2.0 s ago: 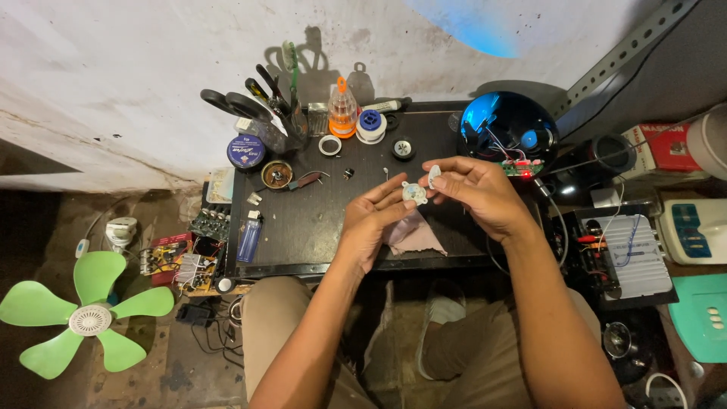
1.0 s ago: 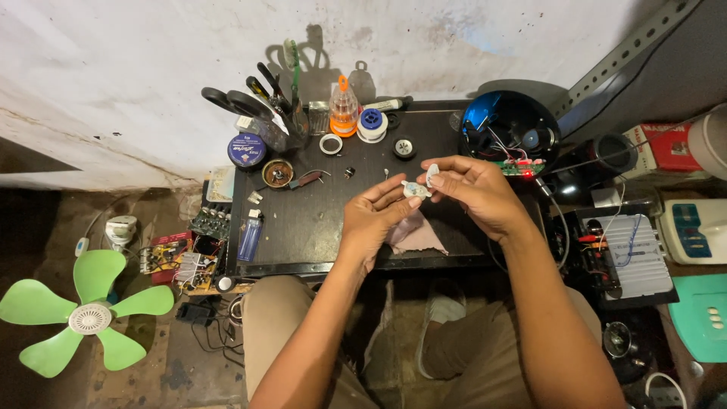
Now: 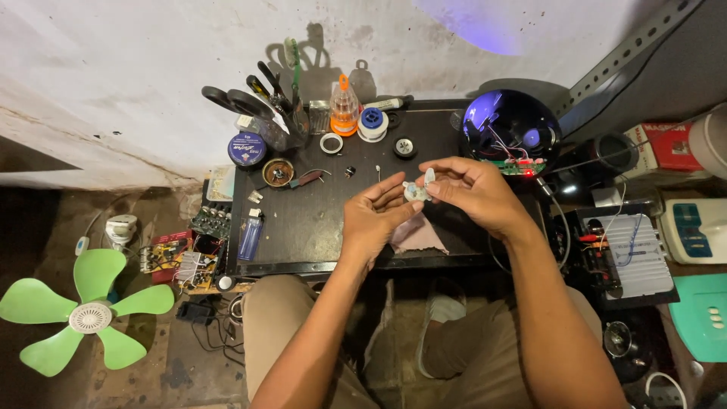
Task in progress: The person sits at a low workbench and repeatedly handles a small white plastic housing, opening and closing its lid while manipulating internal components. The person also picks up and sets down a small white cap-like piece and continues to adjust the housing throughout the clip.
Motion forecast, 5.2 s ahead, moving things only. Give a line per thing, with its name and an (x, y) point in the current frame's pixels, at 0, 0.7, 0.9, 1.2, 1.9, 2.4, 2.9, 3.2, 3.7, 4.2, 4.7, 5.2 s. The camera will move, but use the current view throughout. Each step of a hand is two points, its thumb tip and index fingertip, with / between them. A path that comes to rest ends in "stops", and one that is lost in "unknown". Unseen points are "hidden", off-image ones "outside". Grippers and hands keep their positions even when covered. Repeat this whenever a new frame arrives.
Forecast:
small white lid with shaft: (429, 176) (429, 177) (430, 177) (449, 163) (458, 194) (450, 198) (446, 199) (448, 197) (447, 197) (448, 197) stops
right hand: (426, 188)/(422, 167) (428, 189)/(424, 167) (428, 189)/(423, 166) (445, 167)/(440, 146) (428, 202)/(427, 187) (422, 201)/(424, 193) (422, 202)/(423, 194) (422, 197)/(424, 191) (422, 200)/(424, 194) (422, 199)/(426, 193) (423, 201)/(427, 195) (425, 211)/(421, 180)

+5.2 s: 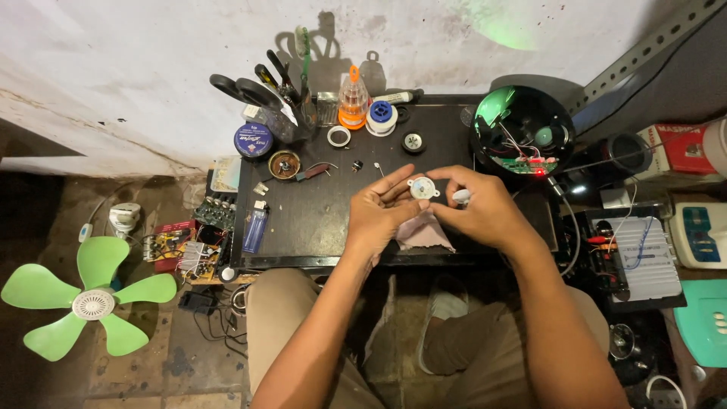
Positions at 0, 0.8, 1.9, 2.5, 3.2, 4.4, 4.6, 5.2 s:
small white lid with shaft: (461, 197) (457, 197) (448, 180) (449, 180) (462, 177) (457, 178) (457, 176) (454, 165)
right hand: (432, 207)/(430, 176) (425, 204)/(425, 177) (449, 195)/(436, 166) (457, 172)/(444, 163) (468, 153)/(446, 161) (459, 155)/(441, 164) (460, 154)/(443, 160) (462, 161)/(446, 148)

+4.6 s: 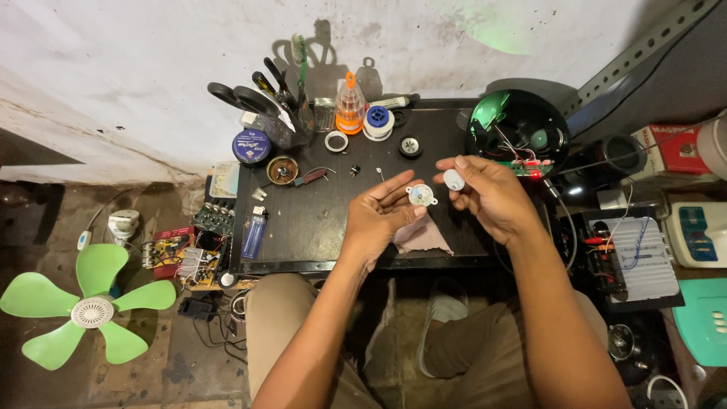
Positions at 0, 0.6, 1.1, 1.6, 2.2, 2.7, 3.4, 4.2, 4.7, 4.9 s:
small white lid with shaft: (454, 180) (451, 168) (449, 172) (439, 184) (431, 193) (430, 185) (436, 174) stops
right hand: (457, 157)/(440, 164) (459, 165)/(443, 152) (454, 176)/(444, 155) (438, 200)/(438, 166) (429, 208)/(427, 181) (431, 201)/(429, 174) (438, 182)/(434, 165) stops

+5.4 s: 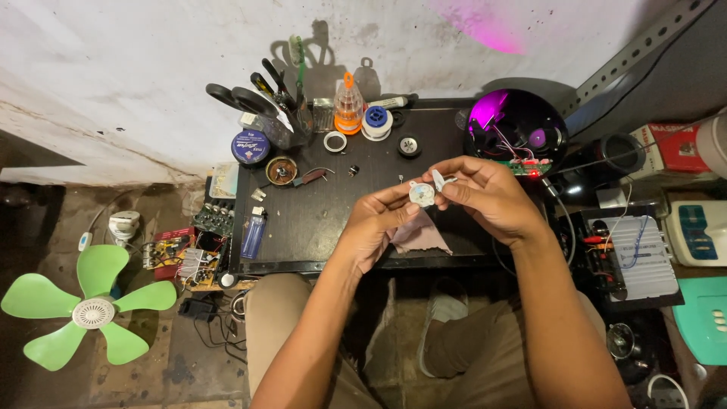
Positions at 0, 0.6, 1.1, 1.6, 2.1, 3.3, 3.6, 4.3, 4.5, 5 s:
left hand: (421, 205)/(420, 180) (424, 210)/(419, 181) (427, 215)/(417, 181) (434, 211)/(417, 175) (435, 212)/(418, 177) (424, 204)/(416, 176) (427, 207)/(416, 176) stops
right hand: (442, 189)/(432, 170) (441, 190)/(432, 170) (442, 187)/(433, 167) (445, 193)/(441, 166) (441, 206)/(439, 171) (448, 190)/(442, 168) stops

